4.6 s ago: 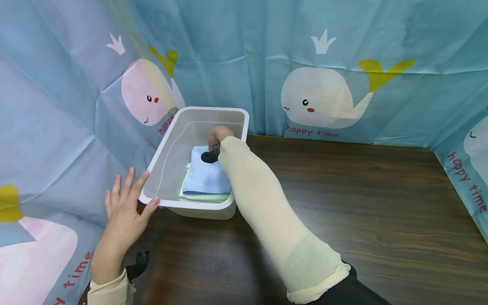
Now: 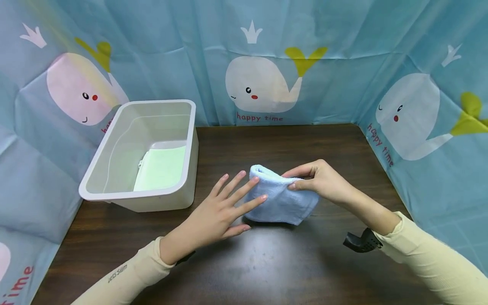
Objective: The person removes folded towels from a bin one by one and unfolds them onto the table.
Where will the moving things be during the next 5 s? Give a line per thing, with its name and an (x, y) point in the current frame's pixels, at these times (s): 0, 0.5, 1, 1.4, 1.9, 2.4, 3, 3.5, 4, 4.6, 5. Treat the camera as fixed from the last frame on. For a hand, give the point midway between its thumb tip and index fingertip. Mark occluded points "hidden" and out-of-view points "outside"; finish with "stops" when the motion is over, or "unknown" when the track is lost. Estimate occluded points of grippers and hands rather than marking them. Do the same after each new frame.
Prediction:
light blue towel: (280, 197) (274, 195) (269, 192) (268, 190) (268, 189) (272, 189) (281, 189) stops
right hand: (282, 184) (274, 179) (267, 172) (264, 167) (266, 167) (275, 168) (291, 173) (293, 173) (295, 175) (293, 180) (284, 175)

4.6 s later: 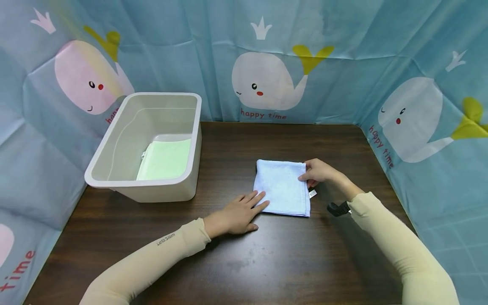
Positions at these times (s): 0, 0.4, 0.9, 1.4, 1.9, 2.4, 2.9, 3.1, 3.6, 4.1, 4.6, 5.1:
light blue towel: (281, 188) (281, 186) (277, 187) (261, 186) (257, 186) stops
left hand: (260, 216) (260, 219) (254, 228) (238, 225) (219, 219) (211, 215) (211, 213) (211, 212) (210, 208) (205, 200) (222, 216) (239, 226)
right hand: (295, 177) (287, 172) (250, 165) (217, 161) (212, 166) (211, 169) (219, 176) (237, 187) (276, 205) (292, 208) (289, 204) (290, 195)

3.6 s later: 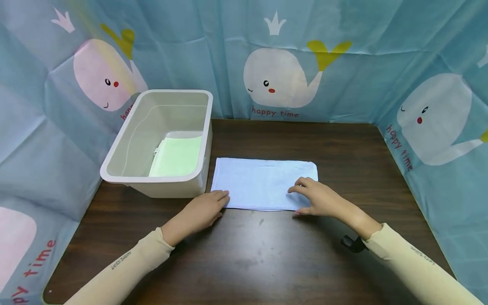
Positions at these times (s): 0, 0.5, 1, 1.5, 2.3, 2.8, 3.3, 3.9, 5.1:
light blue towel: (265, 184) (266, 184) (265, 184) (265, 184) (266, 185) (266, 184) (267, 188) (268, 199) (267, 201)
left hand: (219, 207) (215, 199) (231, 215) (249, 226) (234, 223) (225, 215) (226, 220) (228, 227) (231, 234)
right hand: (287, 206) (303, 209) (300, 205) (301, 196) (303, 181) (303, 175) (308, 181) (299, 188) (285, 174)

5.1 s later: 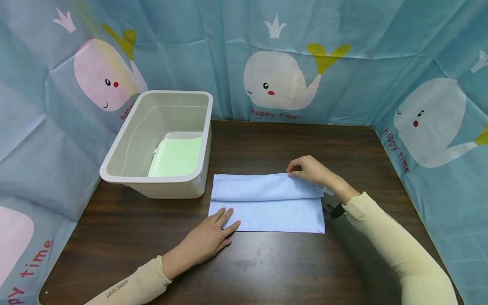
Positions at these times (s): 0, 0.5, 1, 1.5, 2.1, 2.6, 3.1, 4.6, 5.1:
light blue towel: (267, 202) (268, 194) (268, 187) (269, 183) (267, 183) (267, 183) (267, 183) (276, 179) (275, 179)
left hand: (231, 234) (232, 237) (232, 237) (232, 234) (232, 234) (232, 233) (231, 217) (233, 210) (243, 221)
right hand: (284, 175) (285, 160) (283, 147) (282, 134) (279, 138) (281, 138) (280, 143) unknown

